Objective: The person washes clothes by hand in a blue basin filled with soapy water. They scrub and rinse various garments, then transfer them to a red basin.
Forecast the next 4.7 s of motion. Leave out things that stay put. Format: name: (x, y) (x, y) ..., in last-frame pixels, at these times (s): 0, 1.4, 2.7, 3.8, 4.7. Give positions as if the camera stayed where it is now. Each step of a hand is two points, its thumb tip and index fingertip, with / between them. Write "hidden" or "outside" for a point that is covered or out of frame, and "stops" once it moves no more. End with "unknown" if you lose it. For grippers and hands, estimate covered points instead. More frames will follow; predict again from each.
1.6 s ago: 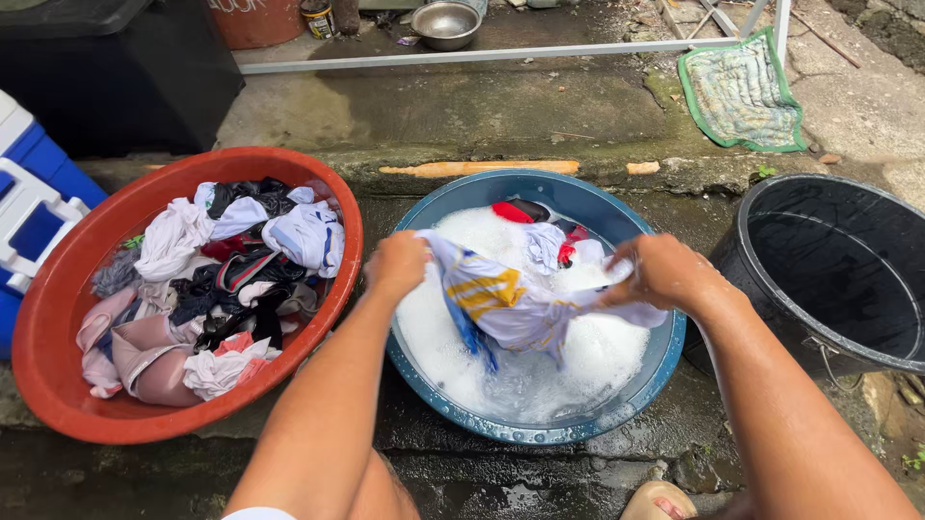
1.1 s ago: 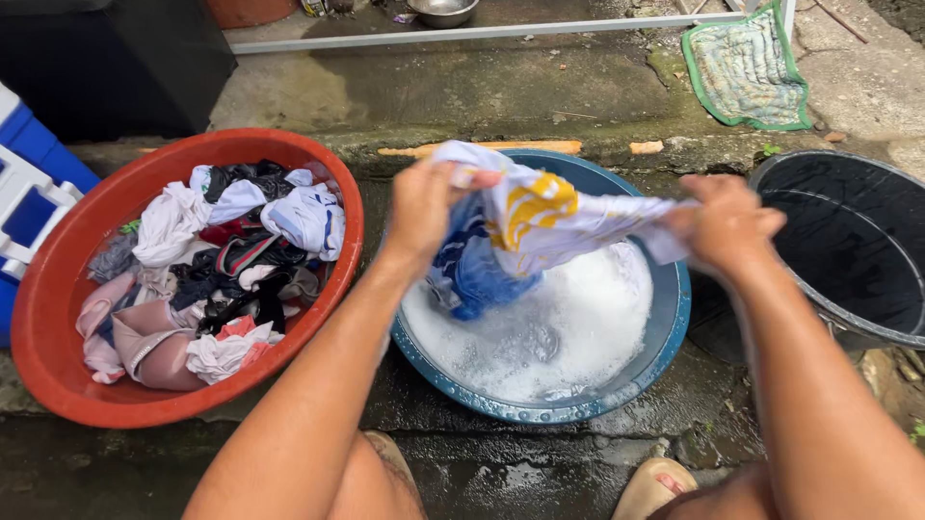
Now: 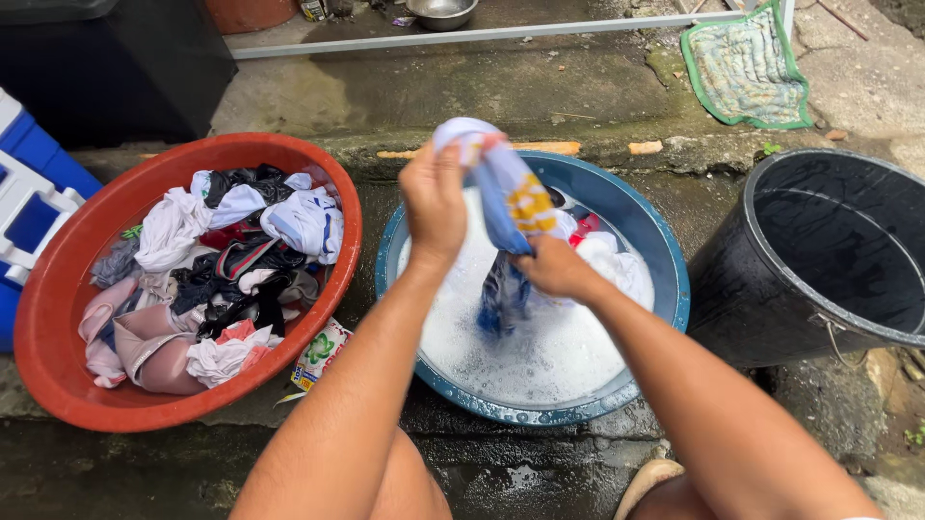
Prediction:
blue and white jersey with yellow print: (510, 224) (510, 273) (511, 261) (516, 254) (525, 345)
left hand: (460, 142)/(482, 134) (509, 201)/(499, 209) (338, 202)/(346, 196) (378, 218)/(356, 163) (503, 338)/(488, 317)
right hand: (511, 259)/(518, 261) (538, 216)/(542, 244) (657, 196)/(658, 175) (721, 246)/(708, 245) (528, 322)/(537, 318)

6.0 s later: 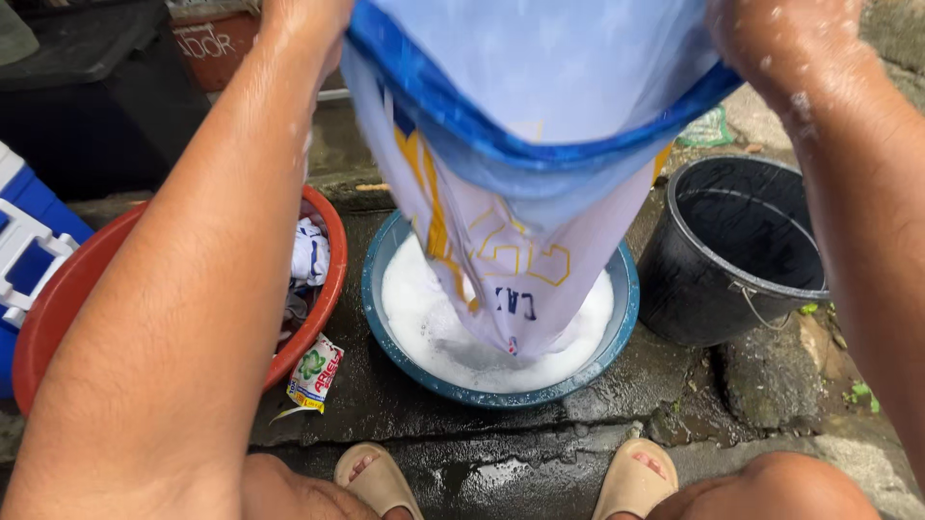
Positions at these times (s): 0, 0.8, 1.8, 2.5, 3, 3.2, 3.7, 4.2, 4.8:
blue and white jersey with yellow print: (513, 181) (494, 350) (546, 217) (485, 262) (526, 218) (516, 229) (502, 282) (513, 331) (264, 219)
left hand: (383, 94)/(321, 44) (475, 386)/(458, 361) (546, 79)/(558, 96) (498, 280)/(506, 279) (516, 237)/(506, 217) (465, 230)/(490, 215) (526, 252)/(525, 269) (525, 324)/(507, 321) (245, 193)/(235, 196)
right hand: outside/(718, 3) (509, 395)/(510, 369) (514, 227)/(522, 180) (495, 240)/(492, 220) (558, 197)/(533, 198) (536, 203)/(542, 193) (480, 327)/(468, 324) (450, 380)/(431, 367) (540, 335)/(526, 296)

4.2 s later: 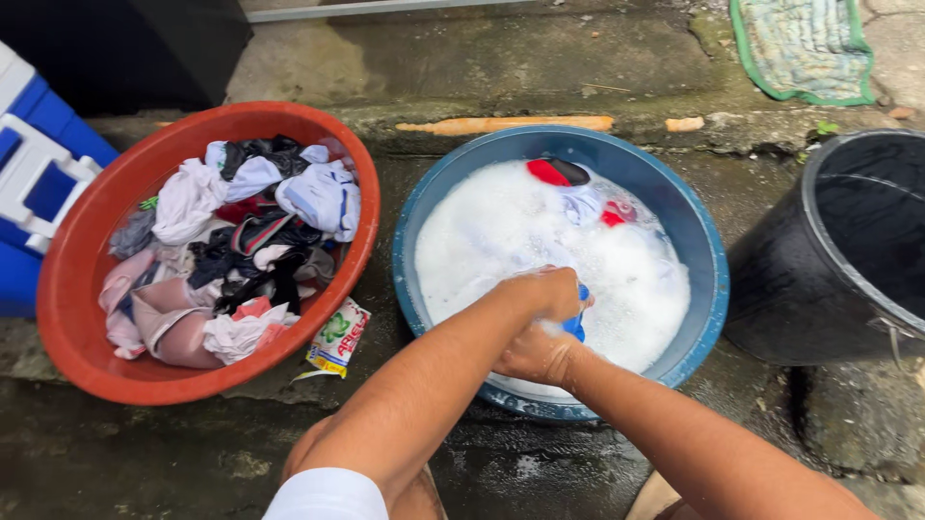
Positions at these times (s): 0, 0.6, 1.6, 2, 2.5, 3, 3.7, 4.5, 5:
blue and white jersey with yellow print: (574, 311) (293, 154) (301, 266) stops
white shirt with orange print: hidden hidden (655, 219) (601, 268) (611, 275) (611, 259) (577, 249) (557, 319) (620, 251)
left hand: (588, 304)/(566, 295) (270, 120)/(260, 123) (558, 309)/(563, 284) (500, 210)/(528, 198) (476, 256)/(493, 255) (499, 228)/(495, 219) (491, 258)/(506, 216) (516, 300)/(516, 292) (653, 164)/(628, 144)
right hand: (495, 360)/(475, 343) (603, 316)/(590, 267) (794, 76)/(748, 102) (795, 197)/(785, 215) (768, 217)/(748, 181) (834, 173)/(782, 174) (649, 252)/(661, 256) (604, 321)/(613, 309) (670, 92)/(660, 101)

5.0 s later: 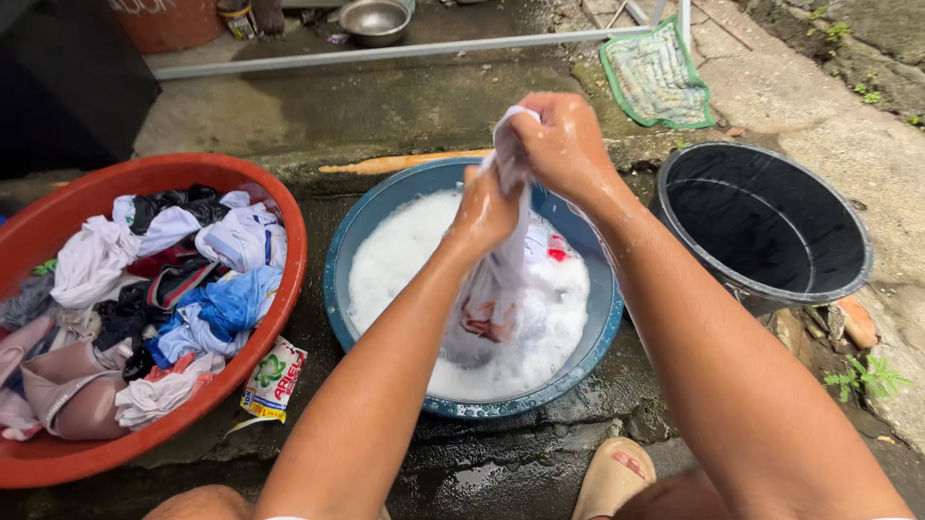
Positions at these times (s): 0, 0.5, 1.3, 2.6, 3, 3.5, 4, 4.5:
white shirt with orange print: (496, 253) (491, 195) (492, 221) (479, 320) (162, 218) (95, 279) stops
plain white garment: hidden hidden hidden hidden hidden (484, 334) (508, 269) (511, 255)
left hand: (528, 181)/(509, 167) (439, 162)/(450, 157) (509, 215)/(470, 203) (497, 306)/(493, 298) (207, 262)/(200, 266) (425, 305)/(448, 286) (441, 291)/(432, 281) (420, 210)/(420, 216)
right hand: (524, 122)/(521, 130) (536, 192)/(542, 186) (512, 179)/(489, 183) (446, 370)/(439, 363) (478, 313)/(452, 272) (507, 344)/(496, 337) (536, 171)/(519, 160) (595, 215)/(582, 176)

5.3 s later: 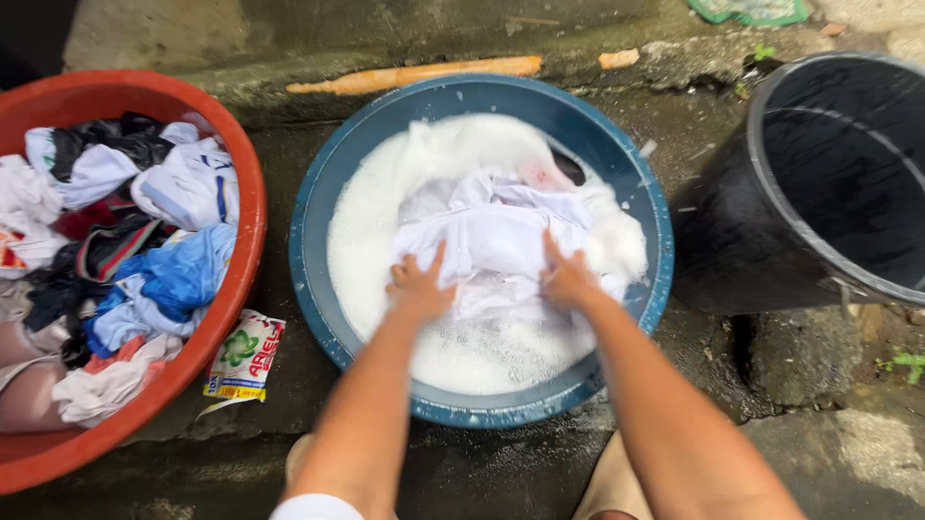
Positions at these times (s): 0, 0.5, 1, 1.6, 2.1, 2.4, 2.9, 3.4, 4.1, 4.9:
plain white garment: (494, 246) (499, 231) (492, 298) (498, 260) (502, 261) (506, 274) (542, 323) (522, 195) (541, 251) (516, 284)
left hand: (453, 286)/(434, 257) (464, 289)/(451, 269) (370, 236)/(376, 225) (391, 238)/(410, 189) (481, 285)/(468, 268) (378, 245)/(372, 233) (555, 68)/(560, 102) (432, 190)/(425, 214) (487, 179)/(507, 138) (555, 231)/(518, 220)
right hand: (541, 269)/(547, 225) (528, 288)/(538, 281) (682, 228)/(633, 205) (626, 264)/(574, 202) (555, 337)/(539, 315) (669, 259)/(635, 245) (526, 244)/(643, 39) (542, 134)/(533, 121) (589, 143)/(525, 153) (439, 342)/(429, 332)

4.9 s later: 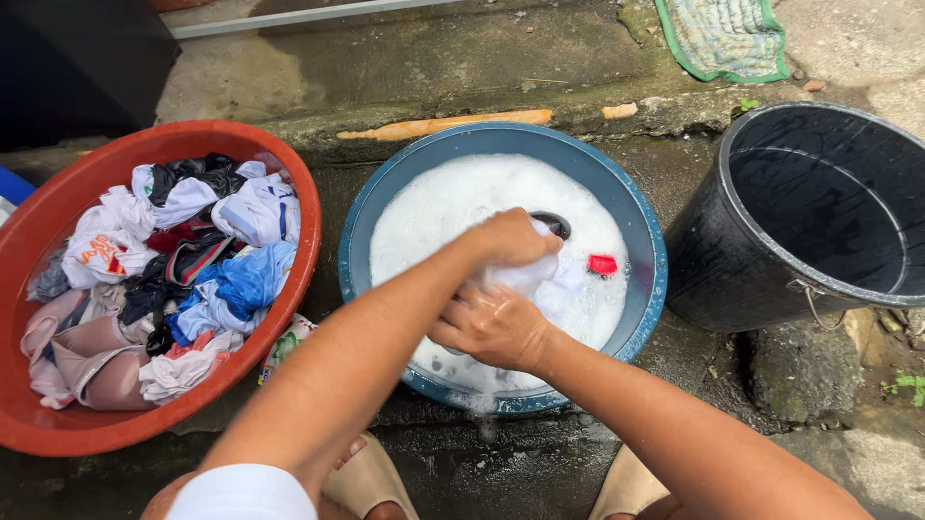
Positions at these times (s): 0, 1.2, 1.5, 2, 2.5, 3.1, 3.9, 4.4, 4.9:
plain white garment: (520, 267) (84, 302) stops
white jersey with red and black panels: (575, 264) (575, 264) (544, 299) (542, 276) (515, 262) (496, 267) (449, 234) (459, 207) (495, 184)
left hand: (555, 247)/(524, 241) (320, 248)/(306, 243) (489, 335)/(489, 296) (481, 260)/(477, 263) (505, 233)/(490, 208) (425, 186)/(435, 187) (364, 188)/(374, 149) (352, 112)/(342, 95) (344, 131)/(326, 89)
right hand: (458, 335)/(450, 326) (527, 339)/(546, 283) (509, 335)/(534, 351) (584, 164)/(585, 154) (522, 156)/(521, 157) (519, 182)/(520, 188) (478, 198)/(495, 191) (602, 181)/(583, 180) (686, 132)/(666, 117)

